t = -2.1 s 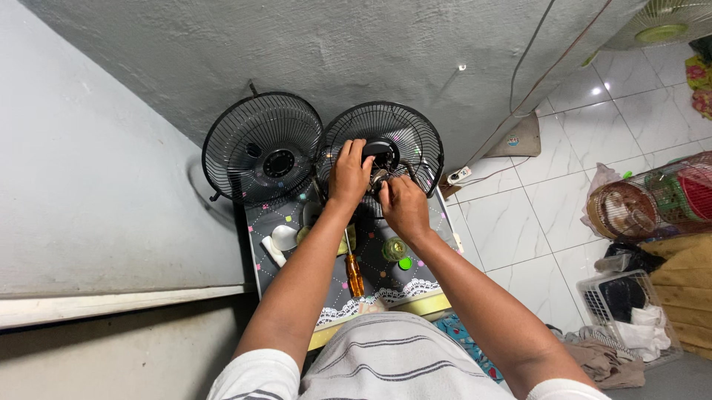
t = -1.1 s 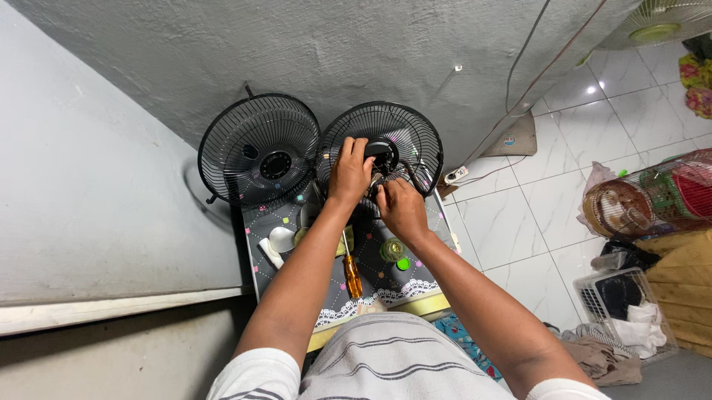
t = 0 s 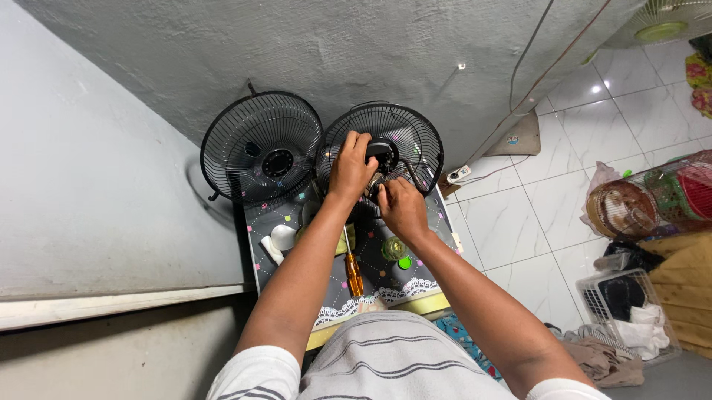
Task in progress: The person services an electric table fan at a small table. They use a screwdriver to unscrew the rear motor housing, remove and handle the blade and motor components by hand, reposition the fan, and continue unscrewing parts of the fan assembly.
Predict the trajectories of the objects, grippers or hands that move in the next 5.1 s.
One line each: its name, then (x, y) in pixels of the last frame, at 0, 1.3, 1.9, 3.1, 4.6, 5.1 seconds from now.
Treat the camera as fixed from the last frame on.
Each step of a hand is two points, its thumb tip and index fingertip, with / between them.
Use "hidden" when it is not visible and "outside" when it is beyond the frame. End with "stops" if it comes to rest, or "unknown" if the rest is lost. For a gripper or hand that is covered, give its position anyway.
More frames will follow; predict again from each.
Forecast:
small metal fan motor: (378, 181) (377, 192) stops
right hand: (380, 188)/(385, 190) (385, 169)/(387, 159) (387, 165)/(391, 156) (385, 181)/(383, 157) (379, 194)/(386, 191) (381, 194)/(384, 192)

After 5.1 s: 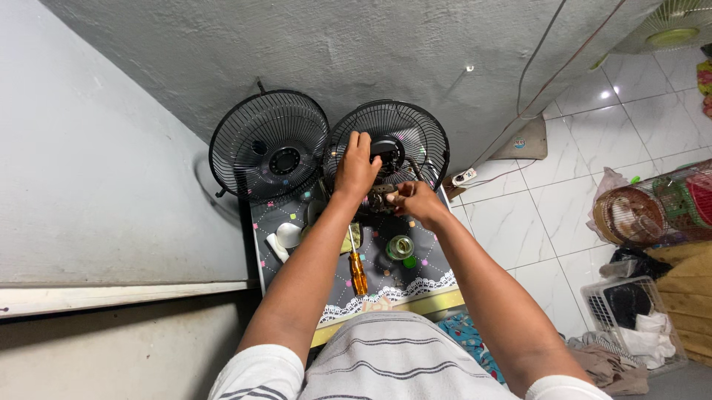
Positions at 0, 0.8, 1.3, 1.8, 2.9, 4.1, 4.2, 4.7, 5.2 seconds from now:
small metal fan motor: (383, 198) (397, 176) (395, 184) (394, 187) (387, 181) (387, 175) (388, 175) (385, 178) (377, 181)
left hand: (379, 158)/(368, 144) (380, 157)/(367, 143) (369, 158)/(361, 149) (392, 189)/(380, 189) (393, 184)/(364, 171) (381, 181)/(368, 172) (385, 185)/(372, 173) (375, 187)/(373, 165) (370, 194)/(372, 172)
right hand: (386, 195)/(389, 193) (407, 180)/(404, 169) (404, 188)/(401, 176) (399, 196)/(396, 174) (398, 193)/(400, 167) (392, 185)/(400, 164) (395, 186)/(403, 164) (397, 193)/(399, 168) (406, 173)/(408, 169)

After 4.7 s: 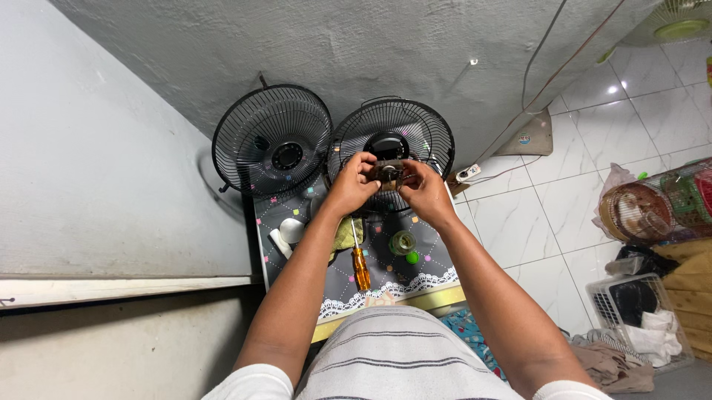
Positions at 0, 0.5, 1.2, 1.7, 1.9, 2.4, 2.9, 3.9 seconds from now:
right hand: (400, 188)/(402, 164) (409, 168)/(411, 165) (398, 170)/(395, 169) (400, 164)/(398, 162) (398, 164)/(399, 165) (401, 166)/(400, 175) (402, 165)/(401, 162) (402, 153)/(402, 149)

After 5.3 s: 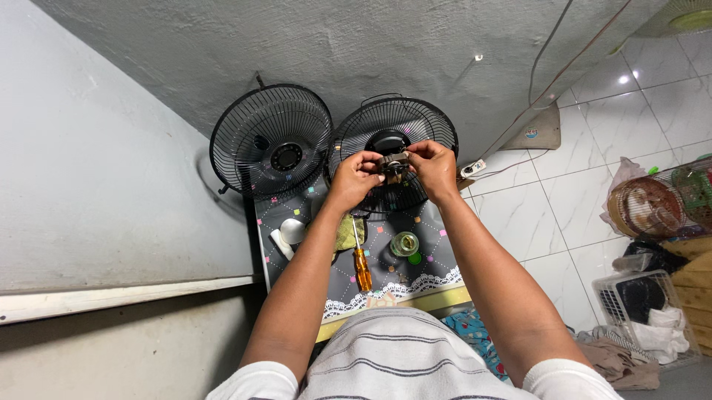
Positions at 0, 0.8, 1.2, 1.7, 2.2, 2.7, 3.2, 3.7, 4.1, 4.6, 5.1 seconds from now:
small metal fan motor: (394, 167) (392, 172) (396, 172) (394, 165) (390, 161) (390, 163) (392, 161) (388, 158) (383, 155) stops
left hand: (384, 176)/(385, 156) (383, 184)/(384, 163) (385, 184)/(387, 164) (386, 172)/(384, 154) (382, 167)/(376, 154) (383, 168)/(380, 164) (384, 166)/(379, 162) (382, 164)/(377, 160) (376, 160)/(370, 154) (374, 158)/(370, 153) (372, 155)/(370, 150)
right hand: (405, 148)/(405, 147) (406, 153)/(406, 147) (408, 153)/(410, 147) (404, 153)/(406, 149) (401, 153)/(401, 149) (405, 159)/(400, 150) (400, 162)/(399, 152) (446, 138)/(458, 124) (444, 146)/(446, 138) stops

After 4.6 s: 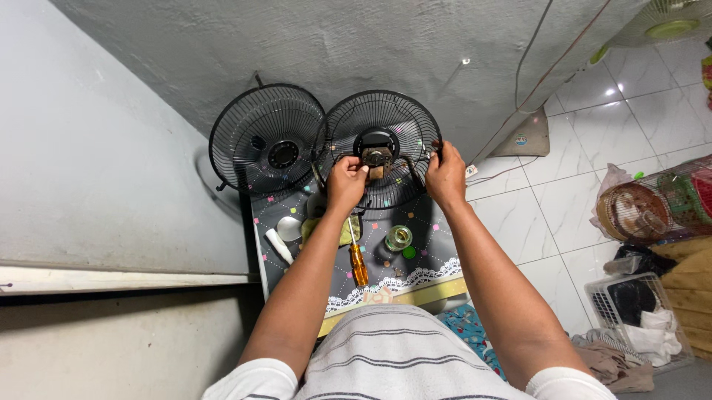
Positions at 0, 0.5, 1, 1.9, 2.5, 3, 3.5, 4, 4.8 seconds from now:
left hand: (369, 162)/(365, 157) (367, 158)/(365, 154) (367, 159)/(362, 154) (366, 162)/(362, 156) (389, 164)/(361, 159) (388, 163)/(361, 158) (389, 163)/(360, 157) (389, 168)/(359, 162) (387, 173)/(357, 164)
right hand: (435, 150)/(435, 141) (433, 152)/(434, 144) (433, 150)/(435, 143) (434, 150)/(435, 143) (434, 154)/(434, 146) (433, 152)/(433, 146) (432, 152)/(434, 148) (428, 153)/(427, 152) (391, 167)/(390, 161)

